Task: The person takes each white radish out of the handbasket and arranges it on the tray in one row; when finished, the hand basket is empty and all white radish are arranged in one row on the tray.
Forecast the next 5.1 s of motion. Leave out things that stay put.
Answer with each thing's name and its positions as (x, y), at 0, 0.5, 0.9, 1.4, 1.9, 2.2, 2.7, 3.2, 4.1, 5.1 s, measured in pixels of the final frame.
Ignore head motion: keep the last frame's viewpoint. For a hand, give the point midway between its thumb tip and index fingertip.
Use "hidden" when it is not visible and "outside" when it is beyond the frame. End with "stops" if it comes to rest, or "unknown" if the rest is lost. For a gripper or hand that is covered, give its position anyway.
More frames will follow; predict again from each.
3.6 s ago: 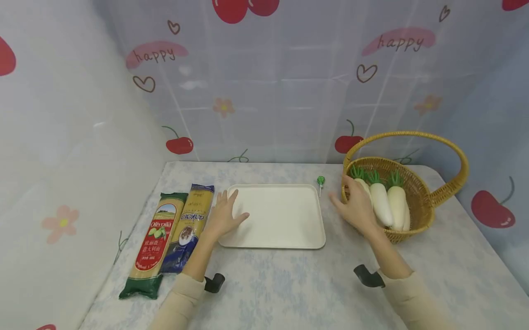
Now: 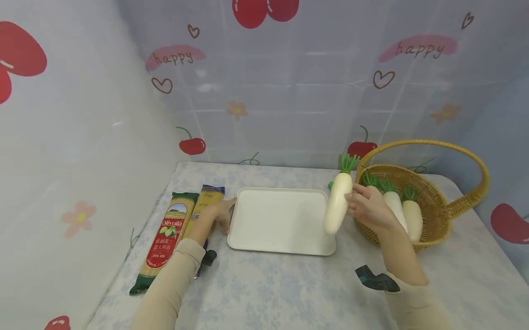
white radish with green top: (338, 203) (280, 206) (264, 208) (254, 211) (253, 214) stops
right hand: (345, 189) (288, 194) (271, 195) (260, 198) (258, 201) (258, 203) (261, 204) (290, 204) (394, 190) (398, 190)

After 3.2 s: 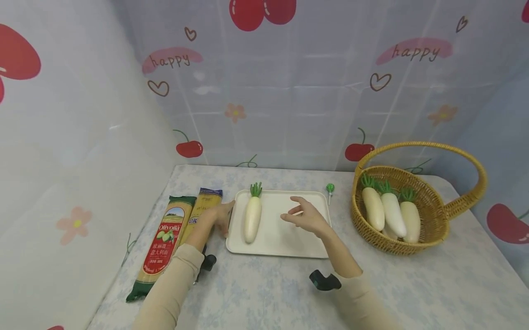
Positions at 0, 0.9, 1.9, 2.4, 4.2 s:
right hand: (289, 206) (392, 192) (396, 191) (392, 194) unknown

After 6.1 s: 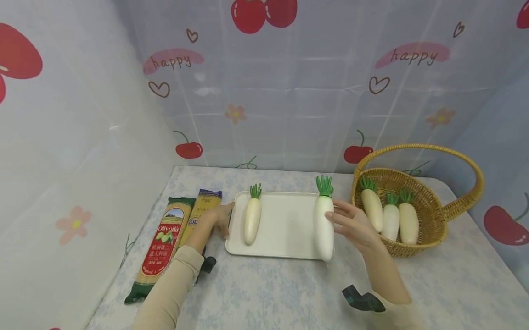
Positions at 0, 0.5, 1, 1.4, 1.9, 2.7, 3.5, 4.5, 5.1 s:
white radish with green top: (324, 228) (304, 223) (291, 218) (282, 216) (275, 218) (271, 219) (267, 220) stops
right hand: (329, 207) (308, 203) (296, 199) (289, 200) (281, 203) (278, 202) (273, 203) (276, 208) (274, 208)

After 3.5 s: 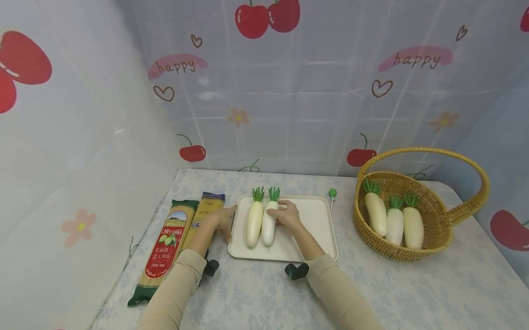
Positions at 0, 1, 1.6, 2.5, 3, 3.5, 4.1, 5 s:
right hand: (276, 206) (278, 211) (277, 211) (282, 215) (296, 218) (322, 220) (370, 213) (396, 197)

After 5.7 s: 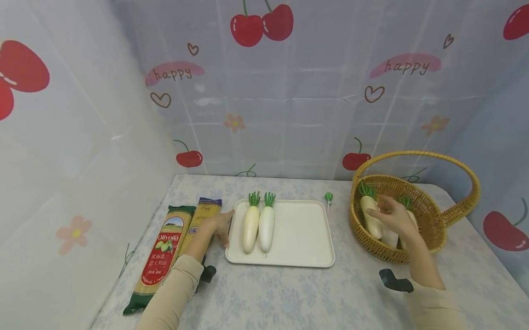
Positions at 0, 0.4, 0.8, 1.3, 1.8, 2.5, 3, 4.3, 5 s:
white radish with green top: (371, 216) (372, 216) (372, 217) (370, 215) (374, 215) (379, 225) (383, 233) (355, 235) (334, 226)

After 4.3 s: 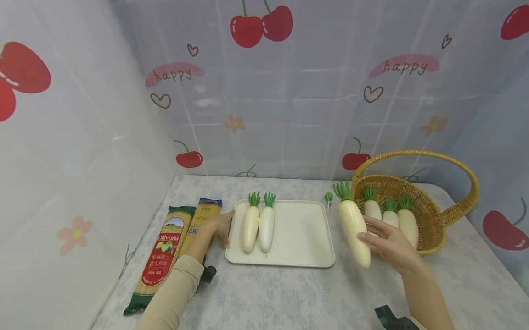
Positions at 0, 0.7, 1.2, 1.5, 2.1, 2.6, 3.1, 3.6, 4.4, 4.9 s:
white radish with green top: (355, 234) (334, 226) (322, 224) (315, 224) (304, 226) (299, 226) (295, 226) (293, 228) (289, 229) (286, 230)
right hand: (361, 225) (341, 219) (328, 217) (322, 217) (309, 220) (303, 220) (300, 220) (297, 221) (293, 221) (292, 222)

